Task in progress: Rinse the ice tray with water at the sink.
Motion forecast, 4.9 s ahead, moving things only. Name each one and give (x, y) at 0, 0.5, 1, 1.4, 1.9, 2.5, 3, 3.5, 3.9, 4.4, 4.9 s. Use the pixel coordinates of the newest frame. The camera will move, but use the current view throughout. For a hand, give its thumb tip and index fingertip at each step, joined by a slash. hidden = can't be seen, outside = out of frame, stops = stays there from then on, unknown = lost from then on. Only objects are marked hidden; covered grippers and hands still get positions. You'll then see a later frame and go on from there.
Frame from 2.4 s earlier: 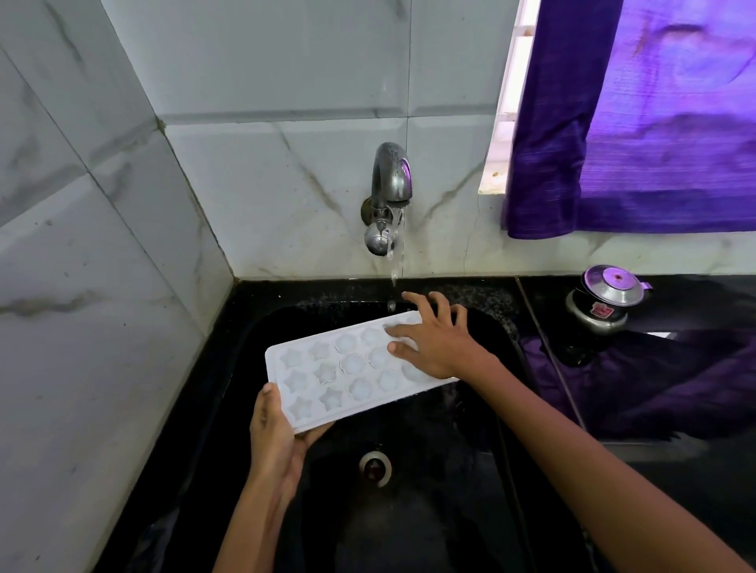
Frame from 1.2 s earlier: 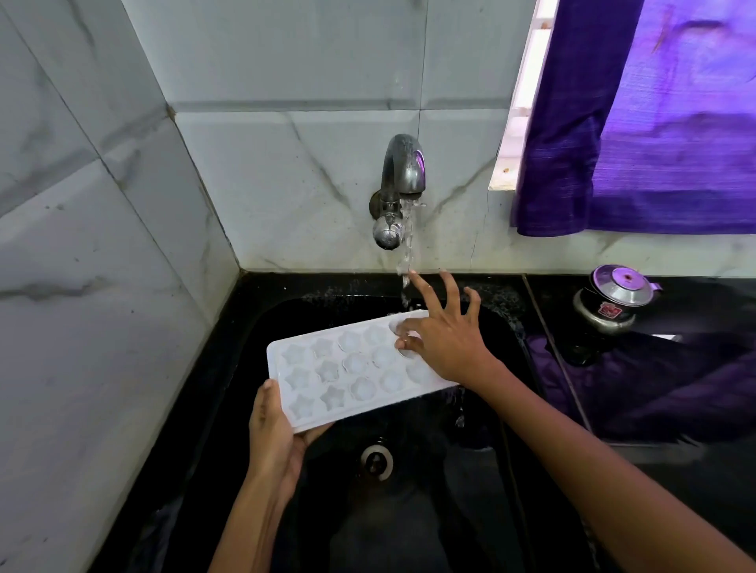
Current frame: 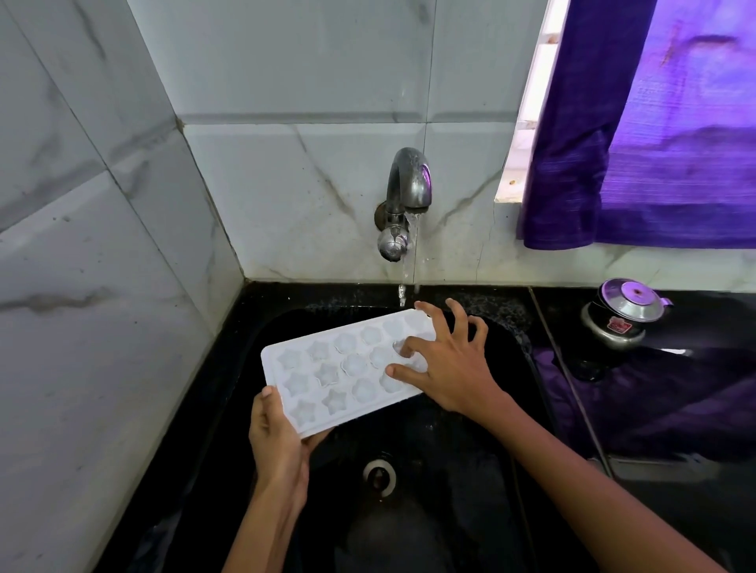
white plastic ice tray: (357, 370) (354, 365) (355, 360) (345, 350) (354, 350) (375, 363) (393, 362) (387, 367) (383, 371) (380, 348) (387, 350)
left hand: (269, 384)/(290, 374) (271, 387)/(292, 374) (272, 381)/(291, 369) (266, 372)/(284, 362) (273, 369)/(293, 360) (292, 371)/(313, 364) (310, 361)/(330, 357) (305, 364)/(327, 360) (299, 369)/(321, 364) (288, 357)/(309, 349) (301, 350)/(321, 346)
right hand: (387, 366)/(403, 355) (383, 362)/(399, 340) (386, 357)/(407, 353) (390, 362)/(395, 342) (398, 367)/(406, 342) (413, 398)/(431, 379) (399, 342)/(401, 339) (395, 349)/(406, 340) (391, 353)/(398, 341) (387, 346)/(391, 340) (384, 363)/(397, 346)

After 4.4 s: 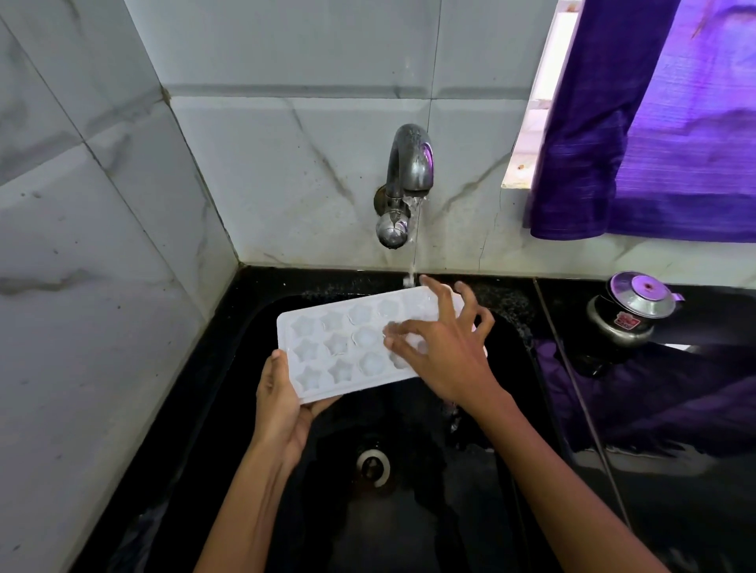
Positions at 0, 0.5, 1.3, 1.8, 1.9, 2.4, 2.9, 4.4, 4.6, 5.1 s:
white plastic ice tray: (376, 339) (383, 341) (378, 340) (375, 319) (375, 319) (376, 323) (399, 340) (410, 342) (416, 335) (418, 326)
left hand: (279, 347)/(302, 339) (293, 339)/(315, 336) (286, 338)/(308, 331) (292, 324)/(310, 318) (292, 325)/(310, 317) (292, 327)/(309, 320) (314, 333)/(336, 331) (317, 333)/(340, 331) (324, 330)/(345, 328) (331, 322)/(351, 320)
right hand: (382, 338)/(387, 331) (379, 355)/(393, 337) (370, 352)/(394, 337) (394, 353)/(403, 335) (394, 353)/(410, 334) (395, 353)/(399, 337) (411, 384)/(432, 365) (386, 325)/(388, 322) (395, 319)/(407, 314) (388, 339)/(406, 324)

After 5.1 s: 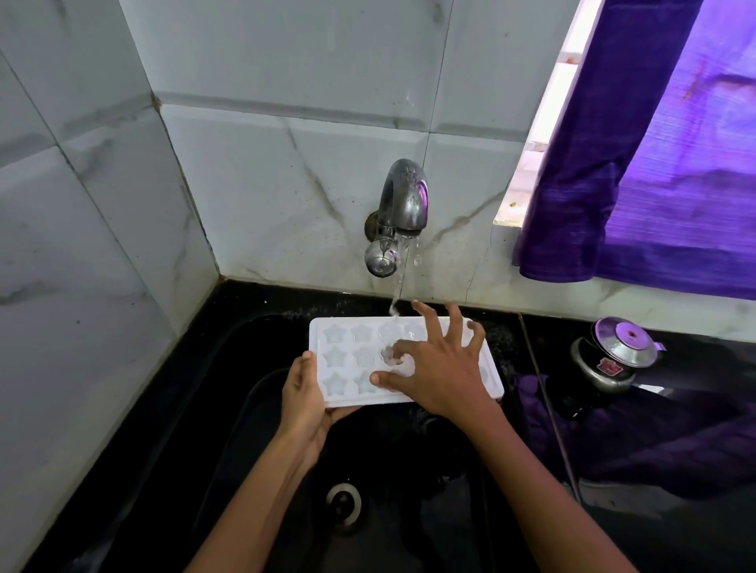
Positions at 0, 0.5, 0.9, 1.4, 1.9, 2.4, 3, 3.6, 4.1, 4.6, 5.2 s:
white plastic ice tray: (400, 360) (395, 366) (392, 364) (391, 339) (396, 351) (404, 351) (432, 380) (427, 376) (425, 377) (425, 371) (420, 371)
left hand: (310, 350)/(331, 348) (304, 355)/(325, 356) (301, 352)/(322, 351) (305, 328)/(323, 330) (309, 341)/(326, 340) (311, 342)/(332, 341) (334, 361)/(357, 363) (330, 360)/(349, 358) stops
right hand: (369, 374)/(388, 357) (371, 377)/(374, 364) (369, 373)/(374, 367) (372, 378)/(378, 363) (378, 392)/(388, 374) (380, 394)/(383, 376) (369, 366)/(379, 349) (368, 358)/(380, 350) (368, 365)/(383, 355) (361, 381)/(378, 367) (369, 378)/(378, 369)

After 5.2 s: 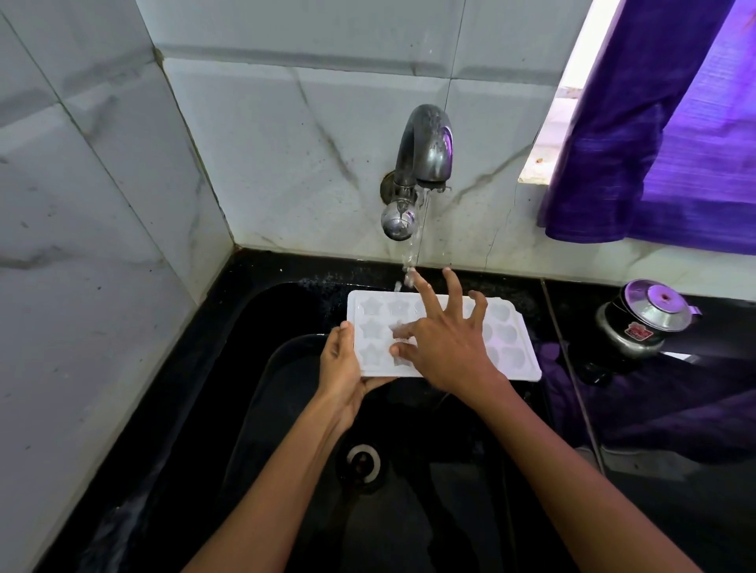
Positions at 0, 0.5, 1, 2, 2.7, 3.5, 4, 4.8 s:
white plastic ice tray: (439, 336) (433, 328) (431, 319) (468, 344) (464, 353) (462, 347) (457, 343) (452, 335)
left hand: (349, 322)/(369, 324) (342, 315)/(362, 317) (340, 309)/(357, 308) (372, 323)/(392, 326) (369, 333)/(390, 335) (368, 326)/(390, 330) (365, 326)/(387, 329) (361, 319)/(380, 324)
right hand: (388, 343)/(396, 334) (373, 356)/(384, 347) (374, 358)/(384, 344) (379, 323)/(388, 308) (374, 333)/(391, 322) (372, 352)/(389, 338) (373, 346)/(378, 337) (397, 371)/(374, 350)

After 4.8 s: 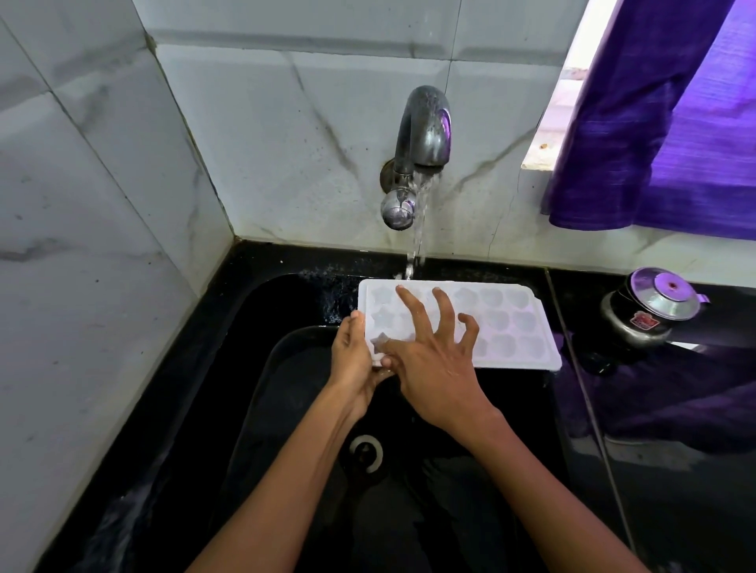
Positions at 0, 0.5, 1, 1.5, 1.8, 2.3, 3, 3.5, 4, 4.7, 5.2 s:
white plastic ice tray: (454, 325) (451, 334) (404, 330) (366, 330) (362, 333) (367, 330) (377, 372) (378, 452) (366, 504) (360, 505) (331, 537)
left hand: (361, 309)/(381, 314) (355, 318)/(377, 323) (302, 318)/(327, 316) (264, 317)/(294, 317) (264, 320)/(292, 320) (267, 321)/(295, 320) (258, 359)/(292, 355) (288, 428)/(296, 442) (269, 487)/(289, 481) (244, 490)/(235, 509) (224, 520)/(200, 556)
right hand: (397, 361)/(374, 341) (379, 368)/(376, 361) (440, 264)/(420, 271) (365, 197)/(381, 205) (375, 205)/(378, 205) (372, 212)/(377, 230) (488, 376)/(475, 364) (478, 471)/(474, 446) (463, 529)/(459, 513) (484, 513)/(500, 563) (467, 564)/(460, 569)

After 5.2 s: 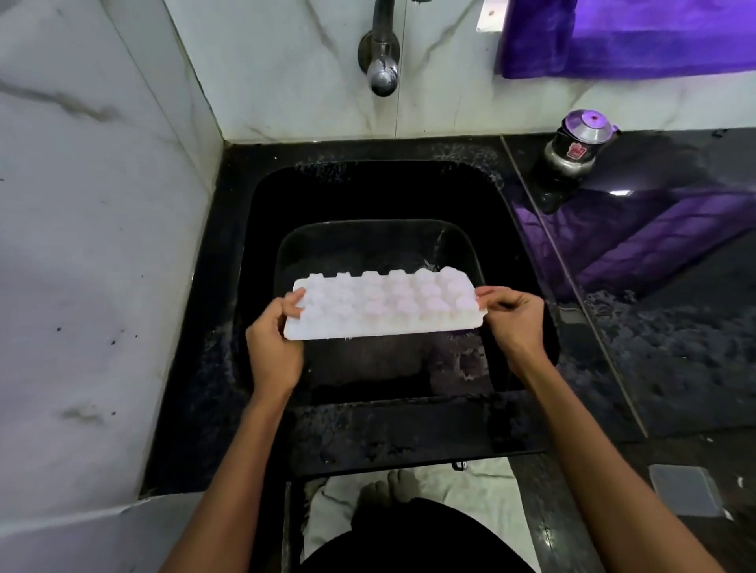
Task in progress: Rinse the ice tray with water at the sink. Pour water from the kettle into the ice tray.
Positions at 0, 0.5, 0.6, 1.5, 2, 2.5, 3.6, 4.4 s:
white plastic ice tray: (385, 305) (397, 318) (399, 292) (395, 334) (476, 260) (667, 295) (672, 269) (673, 271)
left hand: (305, 316)/(303, 321) (312, 328)/(317, 332) (301, 304)/(301, 312) (301, 347)/(306, 347) (338, 251)/(333, 214) (559, 297)/(557, 268) (594, 278)/(571, 258) (589, 185)/(582, 176)
right hand: (475, 310)/(473, 300) (504, 325)/(486, 316) (516, 296)/(506, 288) (512, 329)/(495, 334) (611, 255)/(632, 225) outside/(748, 258) (747, 265)/(731, 251) (708, 153)/(693, 144)

